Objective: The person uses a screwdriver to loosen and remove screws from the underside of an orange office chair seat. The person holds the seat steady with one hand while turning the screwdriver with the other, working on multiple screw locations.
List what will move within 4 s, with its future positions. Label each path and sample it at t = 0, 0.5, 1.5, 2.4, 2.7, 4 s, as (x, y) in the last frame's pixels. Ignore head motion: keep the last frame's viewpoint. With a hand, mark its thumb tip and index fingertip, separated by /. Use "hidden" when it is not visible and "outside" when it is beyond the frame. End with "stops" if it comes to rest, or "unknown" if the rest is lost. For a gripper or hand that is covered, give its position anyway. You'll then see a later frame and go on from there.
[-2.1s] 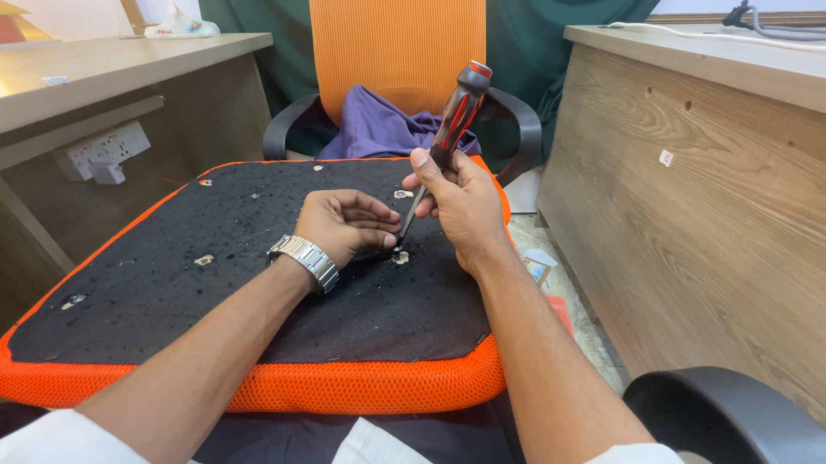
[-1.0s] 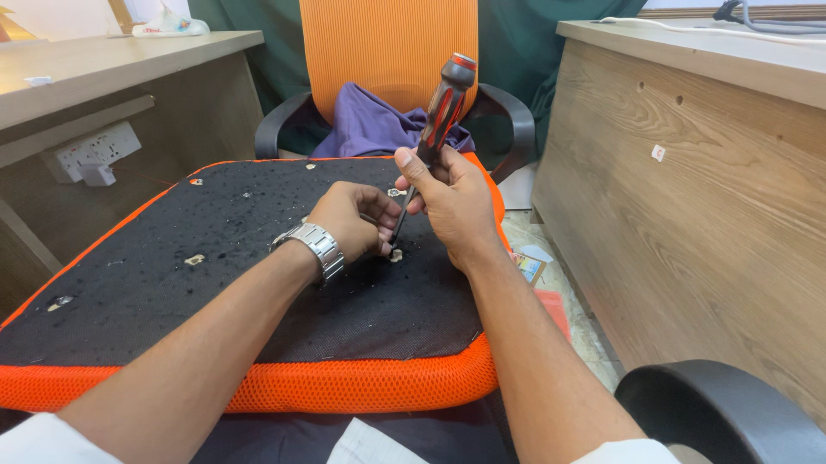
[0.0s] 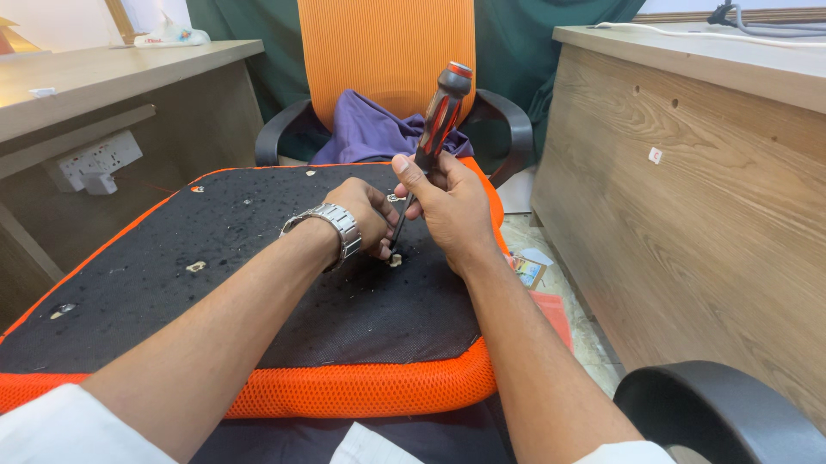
left hand: (388, 230)/(396, 225) (393, 233)/(397, 227) (401, 239)/(405, 227) (387, 251)/(411, 232) (392, 230)/(406, 234) (399, 243)/(400, 234)
right hand: (400, 160)/(400, 167) (401, 159)/(401, 168) (400, 160)/(402, 169) (401, 161)/(403, 170) (401, 162)/(403, 171) (413, 160)/(411, 150)

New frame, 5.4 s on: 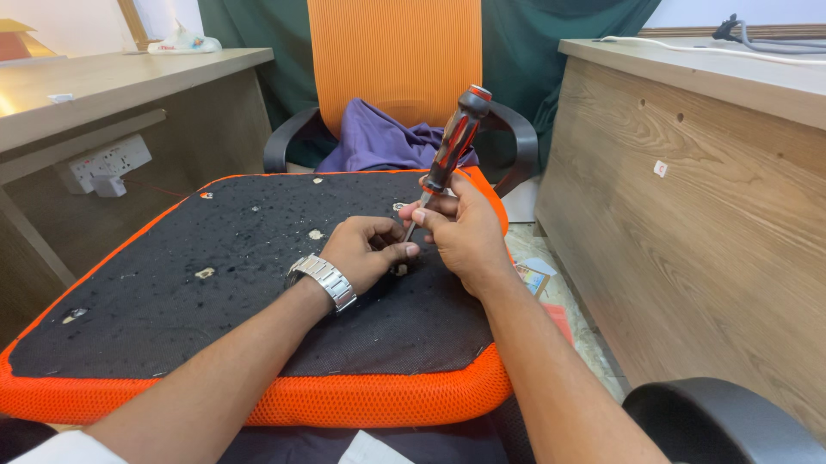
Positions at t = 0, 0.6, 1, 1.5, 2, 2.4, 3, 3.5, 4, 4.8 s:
right hand: (417, 211)/(423, 185) (405, 217)/(408, 209) (416, 211)/(405, 198) (402, 221)/(401, 213) (404, 223)/(410, 206) (414, 214)/(419, 191) (409, 219)/(418, 201) (408, 220)/(415, 208) (404, 219)/(412, 209) (411, 217)/(408, 204)

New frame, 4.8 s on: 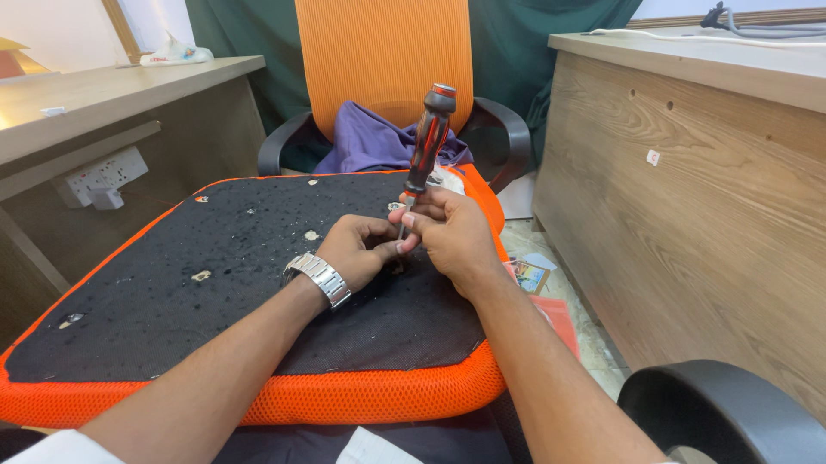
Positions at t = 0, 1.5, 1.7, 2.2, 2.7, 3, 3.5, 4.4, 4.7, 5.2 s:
red and black screwdriver: (422, 162) (426, 167) (426, 167) (423, 167) (397, 168) (417, 169) (422, 169) (416, 167) (420, 170) (412, 163)
right hand: (403, 214)/(399, 202) (404, 212)/(406, 181) (402, 213)/(415, 184) (401, 214)/(414, 194) (387, 220)/(395, 202) (392, 211)/(394, 176) (399, 199)/(400, 185) (401, 206)/(414, 184) (400, 209)/(408, 184) (396, 182)/(391, 189)

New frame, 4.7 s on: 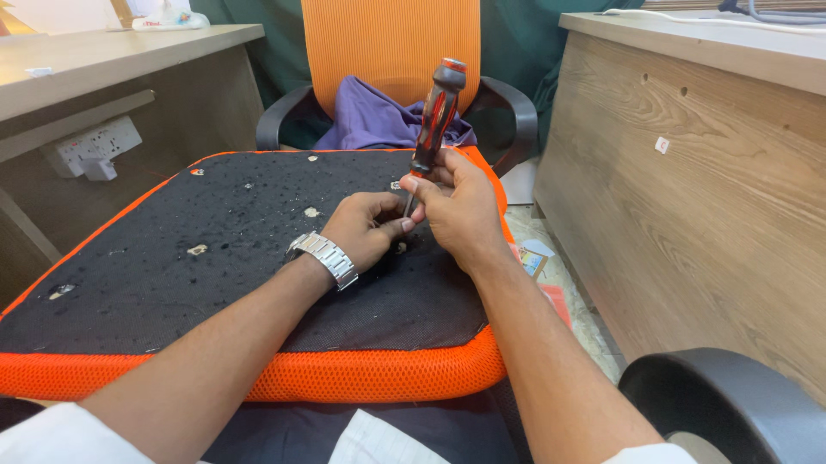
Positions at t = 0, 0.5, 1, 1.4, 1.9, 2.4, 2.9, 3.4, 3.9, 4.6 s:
red and black screwdriver: (427, 144) (419, 136) (427, 139) (422, 138) (421, 137) (422, 136) (421, 135) (388, 136) (431, 130) (437, 135)
left hand: (413, 224)/(414, 224) (408, 218)/(415, 215) (412, 215)/(412, 222) (410, 217)/(411, 219) (414, 237)/(410, 230) (415, 221)/(414, 207) (414, 221)/(407, 215) (413, 220)/(413, 218) (410, 244)/(413, 230) (410, 242)/(411, 233)
right hand: (405, 184)/(414, 158) (403, 155)/(397, 163) (402, 154)/(410, 147) (413, 157)/(406, 140) (410, 154)/(405, 137) (408, 158)/(418, 124) (395, 145)/(405, 135) (371, 157)/(370, 141) (415, 150)/(417, 132) (411, 154)/(429, 134)

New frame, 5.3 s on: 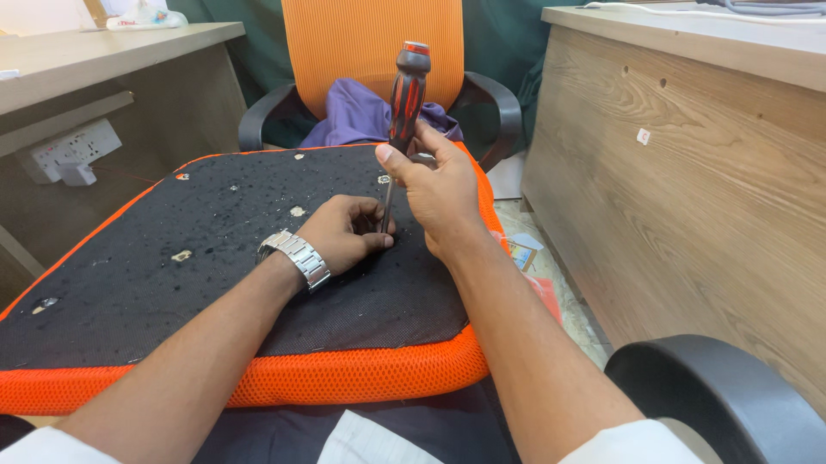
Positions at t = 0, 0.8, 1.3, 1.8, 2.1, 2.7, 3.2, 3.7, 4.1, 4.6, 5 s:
left hand: (391, 242)/(388, 237) (392, 234)/(395, 228) (391, 215)/(399, 222) (388, 227)/(392, 221) (390, 227)/(401, 219) (388, 230)/(396, 225) (387, 237)/(386, 230) (383, 233)/(383, 228) (387, 237)/(384, 226) (383, 238)/(388, 222) (389, 232)/(387, 224)
right hand: (380, 151)/(388, 123) (382, 150)/(385, 127) (388, 149)/(386, 125) (380, 148)/(384, 133) (383, 147)/(384, 127) (378, 149)/(391, 144) (378, 159)/(396, 150) (385, 147)/(381, 144) (372, 179)/(382, 152) (373, 183)/(389, 148) (372, 180)/(376, 163)

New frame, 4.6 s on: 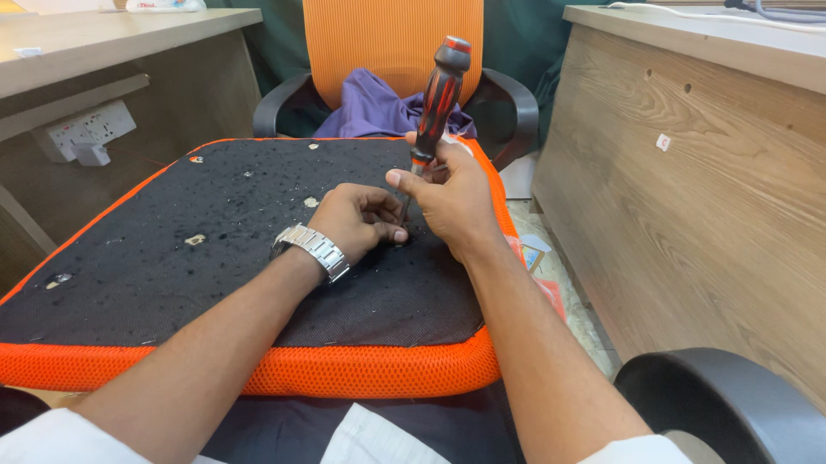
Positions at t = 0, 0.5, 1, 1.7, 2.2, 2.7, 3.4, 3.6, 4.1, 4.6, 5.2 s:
red and black screwdriver: (430, 129) (417, 126) (430, 129) (419, 126) (419, 125) (418, 124) (426, 123) (428, 121) (439, 124) (415, 120) (433, 124)
left hand: (400, 235)/(405, 220) (406, 230)/(404, 222) (403, 227)/(408, 220) (404, 229)/(393, 222) (412, 234)/(392, 235) (404, 221)/(409, 220) (407, 233)/(411, 225) (402, 232)/(399, 229) (406, 229)/(397, 219) (405, 243)/(402, 228) (408, 242)/(416, 225)
right hand: (393, 180)/(411, 145) (393, 176)/(397, 159) (404, 190)/(402, 165) (392, 184)/(403, 186) (395, 181)/(400, 166) (395, 180)/(400, 165) (411, 141)/(416, 115) (401, 147)/(422, 134) (407, 127)/(420, 118) (396, 130)/(401, 119) (428, 130)/(427, 113)

